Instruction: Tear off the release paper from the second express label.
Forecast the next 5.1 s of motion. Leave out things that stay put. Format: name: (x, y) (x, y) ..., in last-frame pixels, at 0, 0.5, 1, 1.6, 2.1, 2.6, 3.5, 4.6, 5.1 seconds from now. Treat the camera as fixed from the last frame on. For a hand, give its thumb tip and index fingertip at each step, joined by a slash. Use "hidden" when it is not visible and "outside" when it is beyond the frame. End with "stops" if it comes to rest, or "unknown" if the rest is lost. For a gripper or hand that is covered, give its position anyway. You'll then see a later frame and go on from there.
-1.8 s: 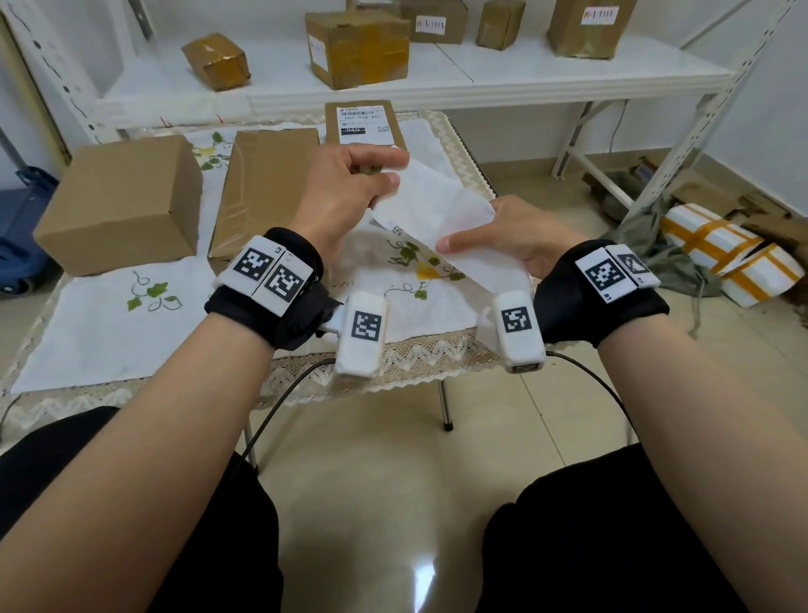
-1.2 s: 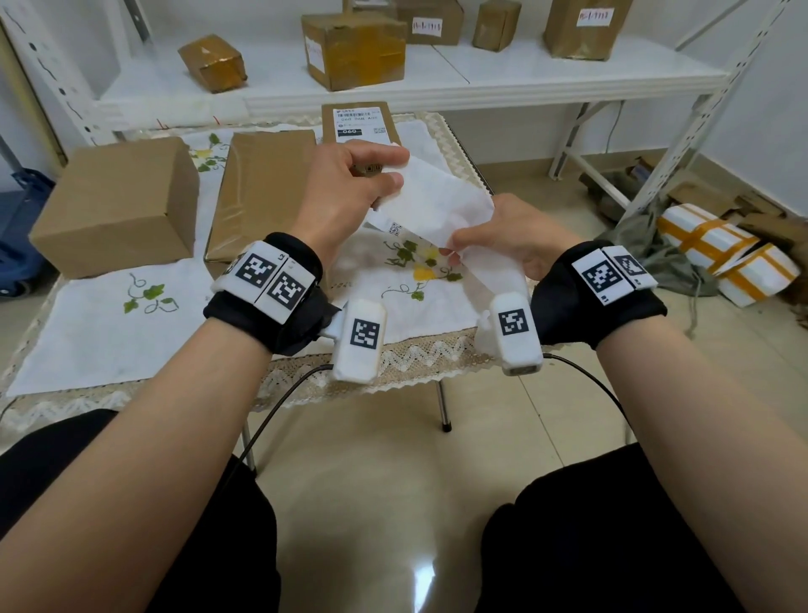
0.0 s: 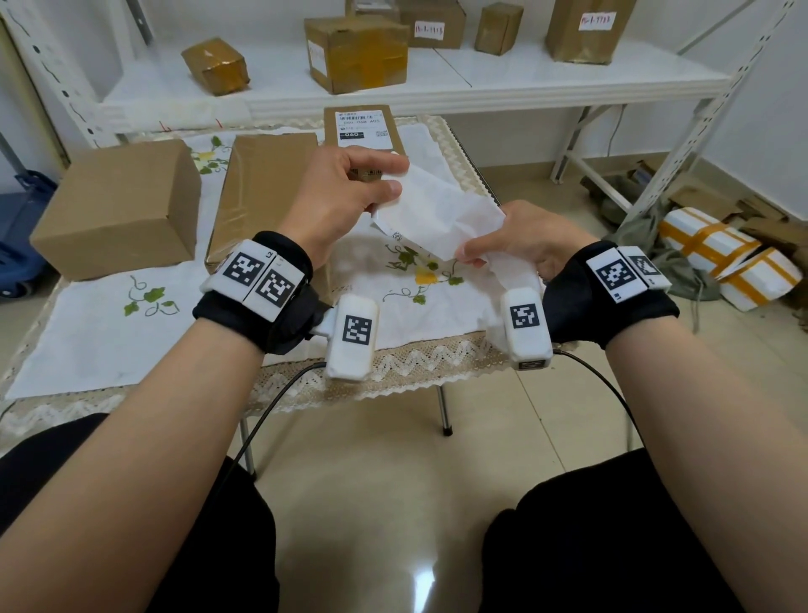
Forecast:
white printed express label: (427, 209) (412, 203) (410, 209) (413, 208) (413, 203) (405, 185) (411, 209) (429, 226) (428, 226)
long white label paper strip: (505, 272) (491, 263) (488, 267) (482, 262) (481, 261) (477, 267) (484, 274) stops
left hand: (397, 187)/(403, 162) (385, 177)/(396, 152) (386, 189)/(397, 163) (387, 189)/(392, 167) (383, 183)/(387, 160) (377, 162)/(388, 139) (374, 182)/(409, 173) (398, 223)/(440, 215) (392, 217)/(438, 206)
right hand: (461, 259)/(471, 255) (447, 208)/(447, 228) (459, 219)/(465, 226) (463, 230)/(469, 236) (468, 228)/(477, 235) (453, 241)/(454, 204) (456, 221)/(441, 209) (464, 225)/(485, 207) (470, 221)/(459, 170)

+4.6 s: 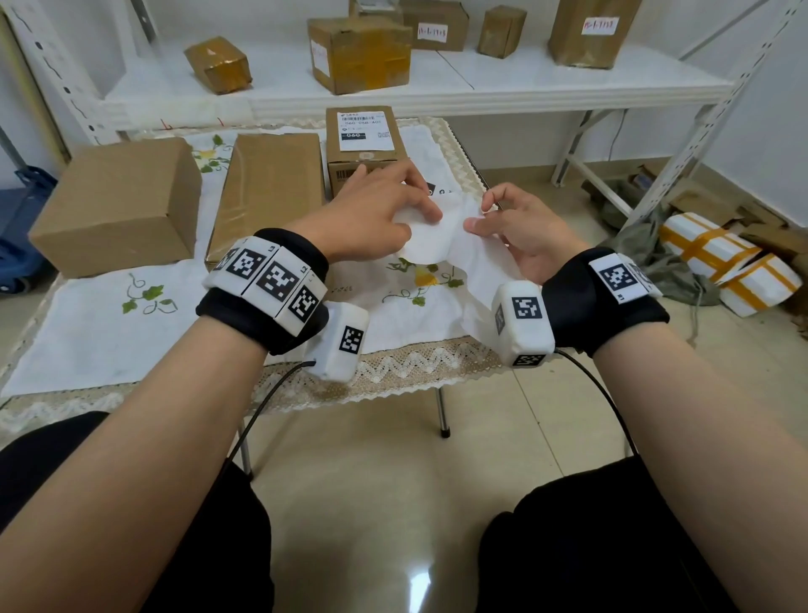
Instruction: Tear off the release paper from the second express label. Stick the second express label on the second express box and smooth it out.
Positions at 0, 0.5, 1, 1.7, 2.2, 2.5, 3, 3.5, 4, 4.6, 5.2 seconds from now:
white printed express label: (429, 227) (429, 227) (425, 226) (423, 199) (408, 165) (405, 160) (395, 150) (350, 138) (314, 131) (332, 159) (372, 185)
long white label paper strip: (486, 278) (484, 280) (473, 291) (470, 281) (462, 268) (452, 264) (390, 234) stops
long taped cardboard box: (268, 195) (268, 195) (268, 195) (268, 195) (268, 195) (268, 195) (268, 195) (268, 195) (268, 195) (266, 211) (313, 235)
left hand: (399, 224)/(441, 216) (393, 218)/(438, 207) (388, 210)/(438, 198) (384, 196)/(425, 177) (369, 168)/(403, 149) (377, 162)/(395, 143) (374, 150)/(385, 128) (337, 108)/(355, 137) (286, 83)/(310, 122) (250, 123)/(233, 141) (304, 176)/(297, 187)
right hand: (464, 227)/(486, 210) (471, 223)/(461, 172) (460, 224)/(462, 208) (474, 221)/(474, 208) (482, 221)/(480, 209) (457, 213)/(457, 200) (436, 155)/(438, 157) (356, 145)/(359, 140) (305, 110)/(313, 119) (333, 127)/(348, 145) (364, 145)/(384, 161)

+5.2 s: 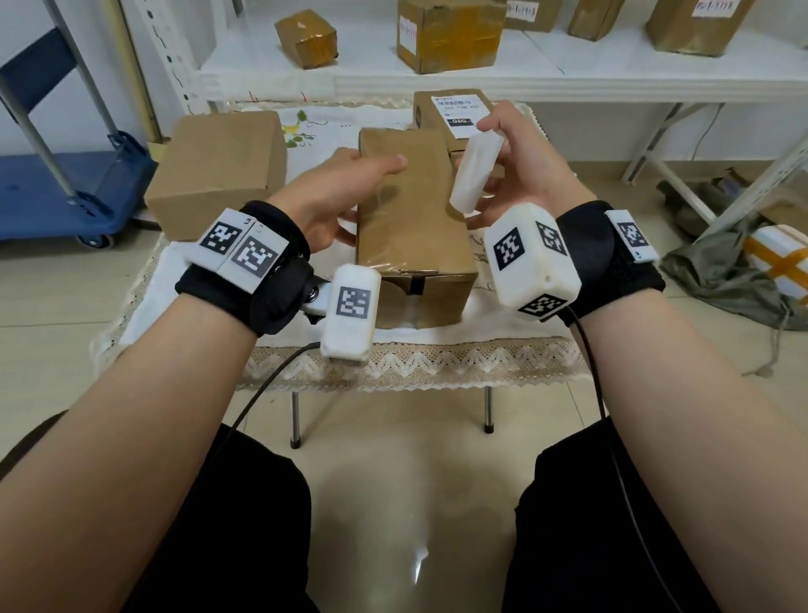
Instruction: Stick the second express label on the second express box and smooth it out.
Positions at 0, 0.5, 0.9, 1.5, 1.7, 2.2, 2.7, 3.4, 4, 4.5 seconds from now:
white printed express label: (475, 171) (467, 167) (453, 160) (428, 153) (429, 147) (431, 138) (429, 154) (414, 148) (411, 154) (419, 162)
left hand: (406, 157)/(391, 167) (414, 81)/(403, 125) (435, 124)/(423, 143) (399, 161)/(398, 144) (393, 160)/(386, 138) (408, 104)/(414, 130) (384, 140)/(379, 123) (366, 137)/(346, 117) (373, 145)/(363, 124) (392, 167)/(388, 127)
right hand: (475, 128)/(491, 145) (440, 105)/(452, 144) (435, 82)/(423, 136) (456, 138)/(424, 125) (454, 158)/(426, 125) (451, 142)/(451, 93) (462, 152)/(464, 111) (451, 142)/(459, 119) (444, 174)/(440, 153) (445, 181)/(428, 152)

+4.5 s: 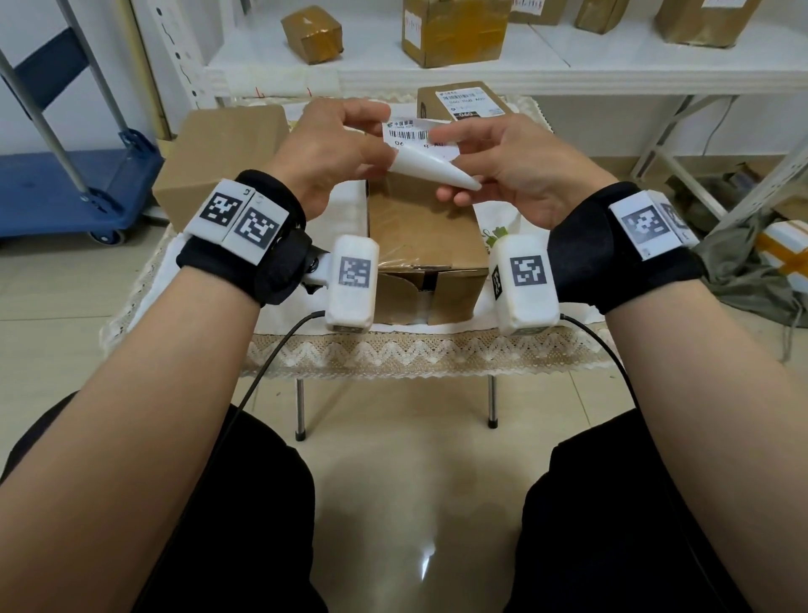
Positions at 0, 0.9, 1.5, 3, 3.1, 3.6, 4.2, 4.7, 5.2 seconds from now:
white printed express label: (420, 152) (417, 175) (420, 179) (420, 183) (419, 184) (420, 192) (422, 193) (421, 194) (431, 163)
long taped cardboard box: (424, 215) (424, 215) (424, 215) (424, 215) (424, 215) (424, 215) (424, 215) (423, 217) (424, 188)
left hand: (394, 157)/(390, 117) (402, 188)/(389, 125) (408, 198)/(395, 133) (405, 190)/(399, 131) (404, 194)/(397, 136) (416, 217)/(400, 150) (406, 223)/(386, 139) (403, 178)/(398, 212) (406, 149)/(391, 149)
right hand: (446, 170)/(429, 143) (429, 192)/(422, 158) (426, 194)/(415, 176) (431, 197)/(423, 164) (432, 195)/(425, 157) (441, 218)/(437, 153) (436, 197)/(440, 148) (437, 181)/(436, 203) (457, 156)/(443, 171)

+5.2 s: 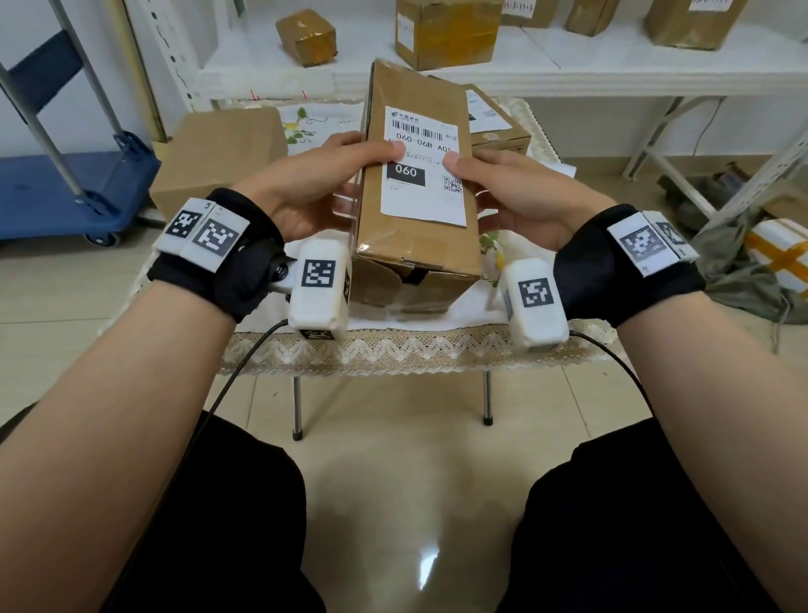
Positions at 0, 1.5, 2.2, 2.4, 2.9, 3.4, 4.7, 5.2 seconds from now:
white printed express label: (423, 166) (468, 207) (476, 200) (472, 201) (483, 203) (492, 225) (488, 234) (492, 236)
long taped cardboard box: (417, 190) (459, 207) (464, 201) (463, 200) (473, 205) (479, 222) (476, 238) (479, 239)
left hand: (398, 152)/(384, 151) (458, 173)/(445, 165) (460, 173)/(440, 154) (456, 168)/(442, 153) (465, 185)/(460, 175) (483, 192)/(458, 161) (485, 193)/(460, 172) (486, 193)/(463, 173)
right hand: (448, 158)/(435, 173) (452, 145)/(474, 78) (489, 107)/(522, 44) (462, 138)/(491, 67) (479, 96)/(511, 35) (475, 114)/(503, 43) (464, 111)/(491, 44) (471, 109)/(490, 46)

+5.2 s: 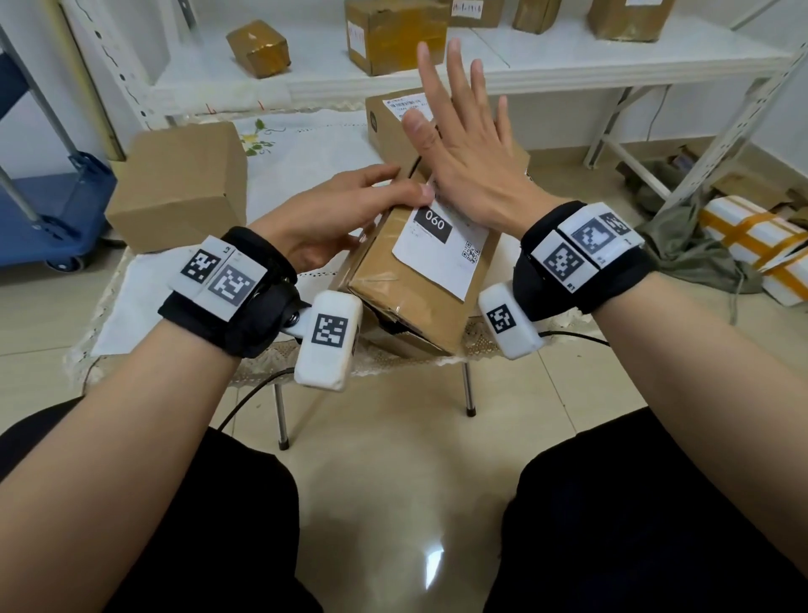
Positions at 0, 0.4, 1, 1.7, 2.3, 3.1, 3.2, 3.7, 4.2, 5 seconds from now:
white printed express label: (446, 234) (427, 219) (436, 219) (423, 200) (399, 160) (402, 140) (400, 142) (397, 140) (401, 138) (392, 120)
long taped cardboard box: (433, 238) (413, 229) (421, 223) (409, 198) (387, 160) (383, 148) (378, 147) (363, 138) (365, 135) (360, 122)
left hand: (433, 194)/(415, 175) (411, 173)/(414, 177) (420, 191)/(410, 175) (400, 175)/(390, 164) (335, 106)/(349, 135) (330, 92)/(330, 115) (324, 90)/(325, 113) (300, 82)/(305, 108) (309, 78)/(295, 110) (312, 69)/(292, 107)
right hand: (410, 115)/(426, 53) (399, 113)/(415, 48) (441, 106)/(461, 49) (442, 121)/(469, 69) (438, 133)/(411, 159) (392, 136)/(415, 62) (398, 144)/(420, 70) (433, 135)/(468, 69) (413, 139)/(446, 67) (400, 147)/(432, 74)

